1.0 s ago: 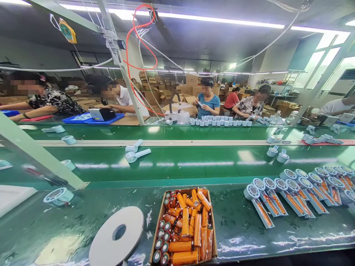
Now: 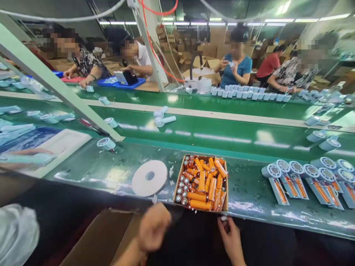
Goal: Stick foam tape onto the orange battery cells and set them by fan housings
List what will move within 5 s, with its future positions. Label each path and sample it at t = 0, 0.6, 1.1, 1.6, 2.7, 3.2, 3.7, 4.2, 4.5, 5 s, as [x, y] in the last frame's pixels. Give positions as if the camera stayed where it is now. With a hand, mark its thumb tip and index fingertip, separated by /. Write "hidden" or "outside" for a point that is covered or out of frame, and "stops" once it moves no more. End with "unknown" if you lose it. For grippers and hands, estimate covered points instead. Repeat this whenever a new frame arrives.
white foam tape roll: [150, 177] [140, 205] [156, 197] [173, 187] [165, 184] [145, 168] [139, 169] stops
orange battery cell: hidden hidden hidden hidden [207, 186] [289, 167] [258, 187] [253, 187] [255, 187] [240, 144]
light blue fan housing: [164, 120] [164, 120] [164, 120] [164, 120] [164, 120] [164, 120] [164, 120] [196, 127] [221, 144] [224, 145]
left hand: [171, 218]/[172, 215] [140, 210]/[139, 199] unknown
right hand: [219, 221]/[219, 225] outside/[171, 228] [187, 202]/[191, 201] unknown

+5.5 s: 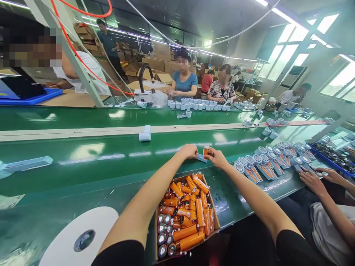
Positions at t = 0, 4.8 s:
orange battery cell: [206, 153] [238, 146]
light blue fan housing: [200, 157] [235, 150]
right hand: [205, 156]/[203, 151] [212, 208]/[208, 178]

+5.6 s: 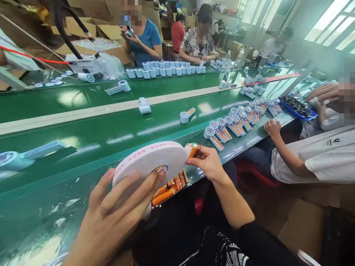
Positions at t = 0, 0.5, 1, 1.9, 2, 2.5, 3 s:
white foam tape roll: [151, 164] [180, 193] [52, 194] stops
orange battery cell: [194, 151] hidden [210, 140] [205, 145] [204, 146] [210, 144] [196, 134]
light blue fan housing: [144, 106] [144, 106] [144, 106] [167, 100] [166, 99] [175, 120] [174, 127]
left hand: [141, 196]/[164, 185] [167, 207]/[172, 192] [95, 174]/[87, 158] [176, 110]/[169, 106] [177, 109]/[169, 105] [163, 125]/[168, 125] [169, 126]/[170, 127]
right hand: [186, 163]/[187, 153] [225, 136]/[228, 131] [209, 150]/[214, 142] [205, 153]/[208, 147] [205, 154]/[208, 147] [204, 154]/[206, 148] [195, 139]/[197, 130]

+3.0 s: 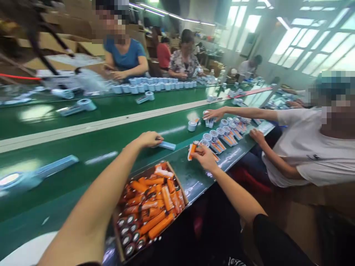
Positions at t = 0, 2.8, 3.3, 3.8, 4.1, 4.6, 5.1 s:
white foam tape roll: [25, 253] [43, 257] outside outside [91, 243] [110, 233] [93, 227]
orange battery cell: [193, 151] [118, 135] stops
orange battery cell: hidden hidden hidden [157, 168] [162, 162] [151, 190] [144, 189]
light blue fan housing: [166, 145] [113, 143] stops
left hand: [159, 142]/[159, 143] outside/[61, 261] outside outside outside/[102, 244] [103, 262]/[121, 234] outside/[115, 233]
right hand: [188, 154]/[189, 144] [170, 223]/[166, 194] outside [156, 173]/[156, 163] [157, 161]/[159, 146] [152, 198]/[168, 185] [144, 205]/[140, 188]

